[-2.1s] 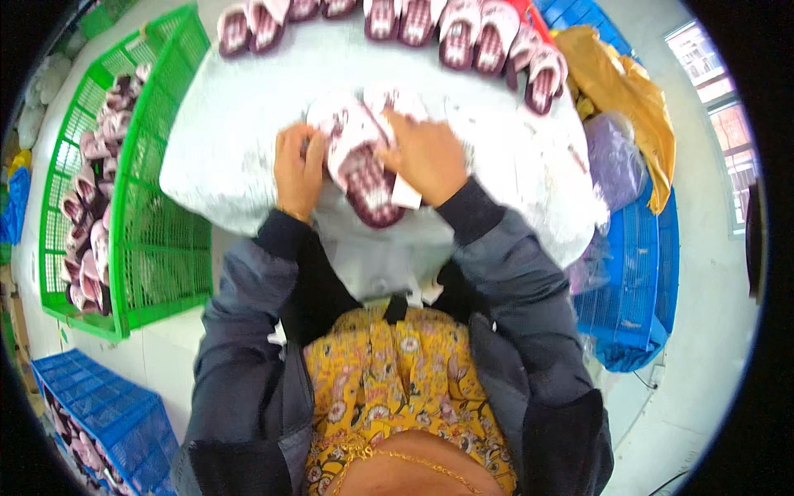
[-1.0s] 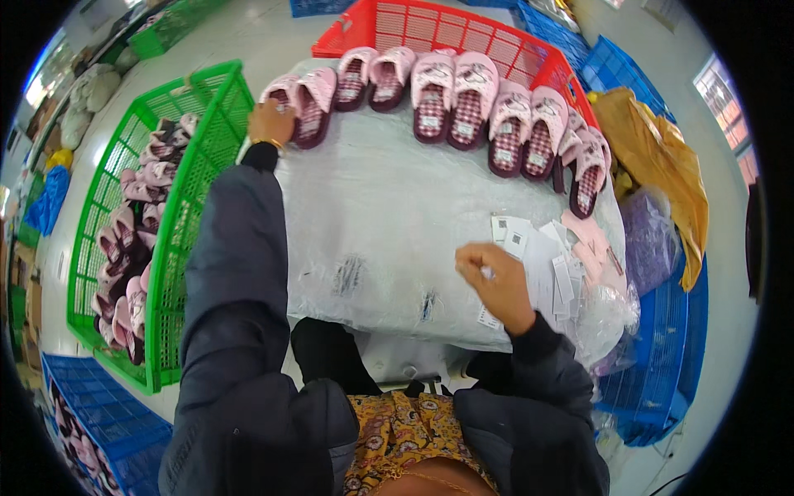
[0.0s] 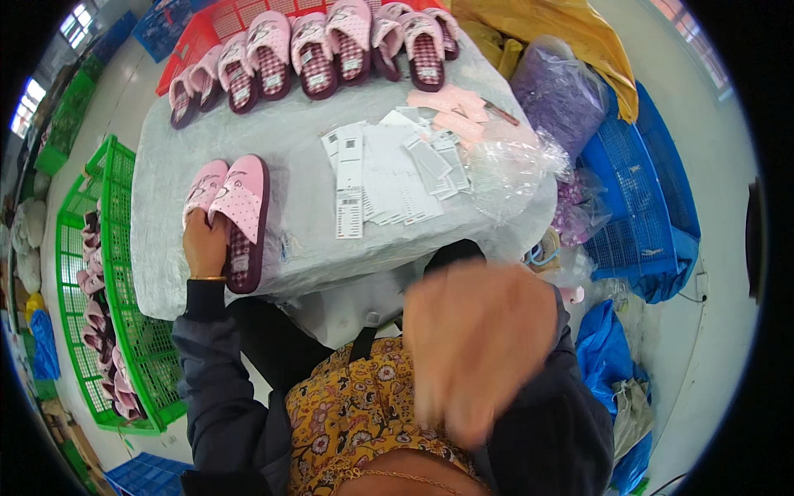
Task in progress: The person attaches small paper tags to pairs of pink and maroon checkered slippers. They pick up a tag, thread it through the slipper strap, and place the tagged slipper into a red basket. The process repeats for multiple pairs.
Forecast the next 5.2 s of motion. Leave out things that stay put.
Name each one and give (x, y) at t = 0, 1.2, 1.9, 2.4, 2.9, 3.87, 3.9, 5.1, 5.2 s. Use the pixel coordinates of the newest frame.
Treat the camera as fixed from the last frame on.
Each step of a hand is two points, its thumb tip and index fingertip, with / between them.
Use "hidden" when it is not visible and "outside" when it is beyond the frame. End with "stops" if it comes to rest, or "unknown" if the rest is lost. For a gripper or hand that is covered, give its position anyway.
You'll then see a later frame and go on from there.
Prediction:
pink paper tag: (459, 125) (444, 144) (476, 177) (521, 189) (527, 192) (501, 260) (498, 263) hidden hidden
thin plastic tag string: hidden hidden hidden hidden hidden (474, 293) (476, 296) (413, 264) (409, 264)
left hand: (220, 216)/(209, 221) (370, 195)/(360, 174) (442, 142)/(435, 156) (493, 169)/(492, 172) (487, 177)/(488, 175) (462, 245)/(468, 237) (458, 247)/(465, 241) (344, 225)/(328, 204) (334, 226)/(326, 210)
right hand: (488, 400)/(443, 385) (429, 160)/(434, 132) (481, 233)/(486, 221) (472, 233)/(471, 228) (478, 267)/(478, 254) (474, 243)/(479, 230) (472, 248)/(476, 236) (418, 261)/(416, 256) (413, 261)/(411, 256)

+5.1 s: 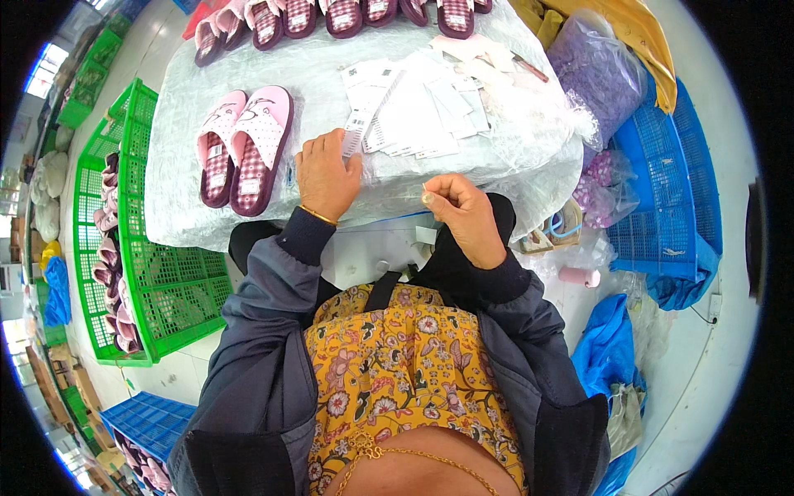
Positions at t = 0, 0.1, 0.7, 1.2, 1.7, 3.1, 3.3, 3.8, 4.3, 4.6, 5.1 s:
thin plastic tag string: (422, 201) (417, 199) (405, 180) (405, 190) (396, 216) (401, 208) (400, 216) (399, 217) (434, 204) (447, 206) (433, 178)
long white barcode label: (359, 128) (360, 134) (385, 181) (377, 200) (377, 225) (389, 213) (390, 221) (399, 228) (433, 218) (446, 211) (434, 213)
gray printed paper tag: hidden hidden hidden hidden hidden hidden hidden (450, 99) (450, 99) (449, 101) (440, 124)
left hand: (356, 157)/(341, 134) (345, 157)/(339, 140) (361, 229)/(364, 212) (371, 210)/(376, 196) (383, 219)/(387, 204) (388, 208)/(384, 204) (386, 214)/(385, 209) (390, 205)/(387, 204) (425, 95)/(411, 79) (430, 89)/(413, 78) (408, 116)/(403, 108)
right hand: (427, 198)/(426, 193) (422, 196)/(421, 192) (406, 174)/(407, 171) (408, 194)/(410, 183) (401, 210)/(406, 201) (405, 206)/(410, 191) (401, 215)/(403, 203) (405, 223)/(412, 207) (439, 206)/(442, 197) (451, 206)/(455, 197) (439, 175)/(450, 152)

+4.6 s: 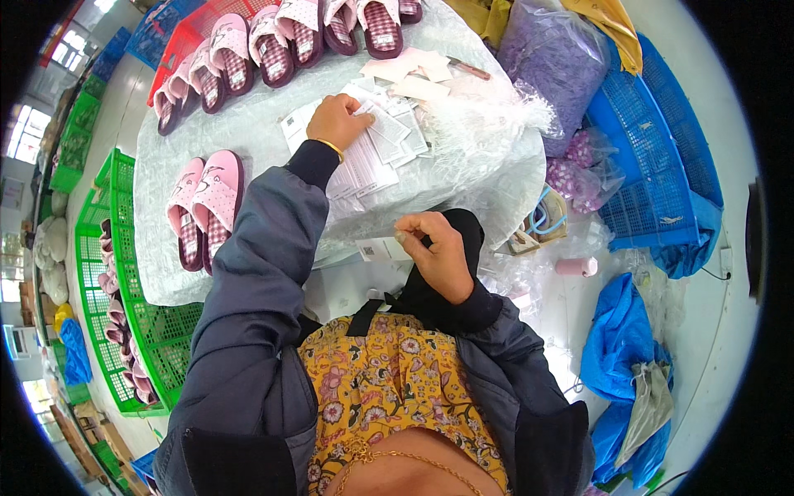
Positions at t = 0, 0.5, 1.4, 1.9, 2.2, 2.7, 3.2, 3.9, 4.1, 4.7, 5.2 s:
thin plastic tag string: (397, 237) (367, 218) (335, 198) (340, 252) (343, 253) (350, 248) (335, 227) (368, 223) (382, 223) (394, 221) (412, 204)
long white barcode label: (382, 249) (364, 254) (348, 228) (340, 215) (339, 216) (338, 220) (338, 245) (353, 249) (371, 240) (384, 238) (388, 234)
gray printed paper tag: (387, 126) (354, 167) (316, 171) (321, 188) (321, 189) (323, 191) (333, 219) hidden hidden hidden (417, 218)
left hand: (370, 117)/(353, 109) (335, 160)/(331, 152) (302, 171)/(302, 166) (315, 193)/(315, 182) (314, 196)/(315, 185) (316, 198)/(316, 188) (322, 222)/(328, 224) (342, 124)/(341, 118) (348, 92)/(344, 84) (345, 83)/(337, 84) (340, 78)/(337, 81)
right hand: (401, 237)/(403, 227) (372, 214)/(379, 187) (336, 194)/(349, 158) (330, 198)/(341, 164) (330, 199)/(339, 168) (331, 200)/(337, 173) (333, 231)/(338, 210) (373, 225)/(374, 214) (387, 224)/(387, 216) (397, 220)/(398, 215) (416, 200)/(413, 196)

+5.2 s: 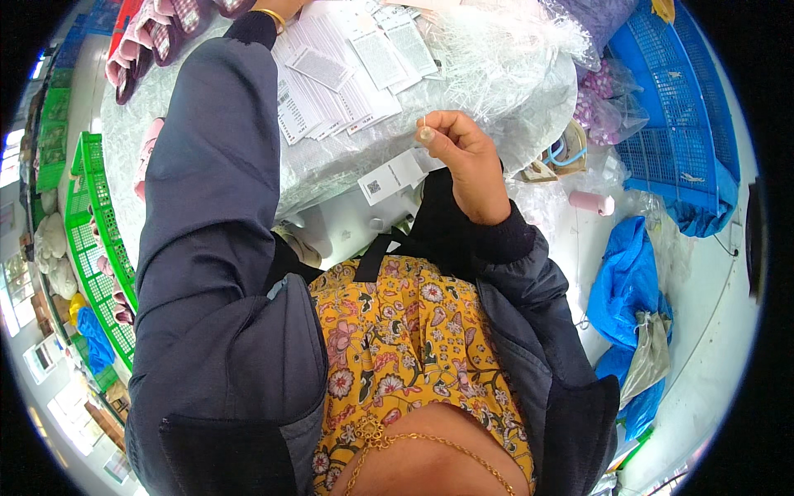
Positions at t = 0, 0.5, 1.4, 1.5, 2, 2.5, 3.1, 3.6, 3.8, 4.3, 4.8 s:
thin plastic tag string: (418, 139) (412, 144) (408, 148) (408, 149) (406, 150) (407, 150) (413, 150) (407, 153) (392, 163) (371, 178) (313, 163)
long white barcode label: (391, 177) (389, 174) (389, 175) (390, 176) (389, 177) (388, 176) (395, 179) (390, 181) (379, 182) (349, 198) (304, 212)
gray printed paper tag: (427, 160) (422, 164) hidden hidden hidden hidden hidden hidden hidden (387, 199) (340, 193)
small white QR code tag: hidden hidden hidden hidden hidden hidden outside outside (277, 38) (255, 50) (275, 103)
bunch of small white tags: hidden hidden hidden hidden hidden (382, 20) outside outside (267, 73) (250, 105) (250, 105)
left hand: outside outside/(310, 2) (364, 19)/(363, 3) (367, 20)/(367, 5) (397, 26)/(374, 10) (384, 21)/(366, 13) outside outside (266, 46)/(263, 42) (246, 65)/(240, 66) (271, 120)/(269, 127)
right hand: (424, 135)/(420, 129) (417, 142)/(414, 138) (411, 147)/(408, 142) (411, 148)/(407, 143) (410, 150)/(405, 145) (413, 151)/(408, 146) (419, 151)/(415, 148) (409, 154)/(407, 150) (396, 161)/(394, 155) (374, 177)/(373, 170) (311, 160)/(314, 138)

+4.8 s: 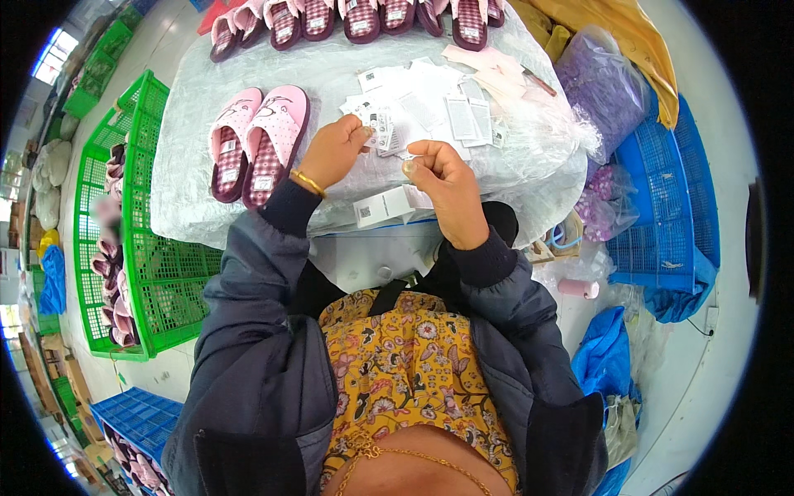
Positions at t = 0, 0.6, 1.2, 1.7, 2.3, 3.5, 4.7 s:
pair of pink checkered slippers: (257, 144) (257, 144) (257, 144) (257, 144) (257, 148) (292, 160) (295, 161)
thin plastic tag string: (406, 171) (389, 165) (385, 168) (372, 193) (343, 224) (311, 174) (307, 161)
long white barcode label: (382, 207) (375, 201) (375, 201) (362, 214) (329, 250) (304, 242) (307, 240)
gray printed paper tag: (418, 201) (409, 194) (411, 196) (387, 220) (357, 249) hidden hidden
small white QR code tag: (376, 122) (383, 123) (397, 152) (371, 191) hidden hidden hidden
left hand: (370, 132)/(361, 138) (368, 135)/(361, 134) (374, 165)/(375, 160) (361, 187)/(359, 184) (244, 142)/(261, 129) (292, 148)/(299, 145) (300, 148)/(306, 142)
right hand: (409, 166)/(410, 155) (388, 159)/(403, 128) (388, 164)/(394, 147) (380, 200)/(389, 178) (345, 222)/(346, 216) (314, 171)/(322, 152) (311, 161)/(323, 147)

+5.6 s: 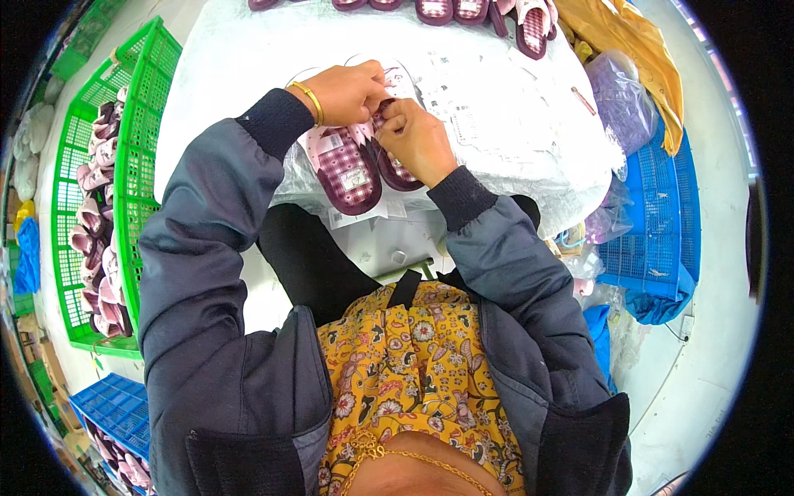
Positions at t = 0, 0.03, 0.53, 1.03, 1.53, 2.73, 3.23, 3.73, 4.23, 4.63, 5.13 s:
thin plastic tag string: (375, 125) (375, 124) (374, 126) (373, 106) (357, 136) (356, 133) (365, 140) (374, 146) (372, 104) (374, 98) (387, 128)
long white barcode label: (355, 215) (355, 214) (355, 213) (370, 224) (341, 207) (344, 203) (344, 203) (401, 226) (402, 160) (404, 166) (419, 155)
gray printed paper tag: hidden hidden hidden hidden hidden hidden (374, 212) (420, 189) (434, 167) hidden hidden
left hand: (365, 112)/(364, 107) (366, 113)/(365, 107) (371, 113)/(378, 107) (359, 95)/(358, 88) (329, 133)/(343, 117) (348, 123)/(350, 121) (342, 111)/(343, 107) (342, 108)/(340, 105) (340, 87)/(337, 84) (351, 88)/(354, 91) (369, 108)/(375, 109)
right hand: (380, 131)/(391, 118) (381, 130)/(391, 117) (372, 126)/(381, 119) (379, 112)/(377, 104) (362, 150)/(365, 124) (362, 133)/(373, 116) (384, 219)/(391, 198) (425, 195)/(417, 176) (454, 149)/(446, 114) (430, 182)/(411, 158) (442, 152)/(456, 136)

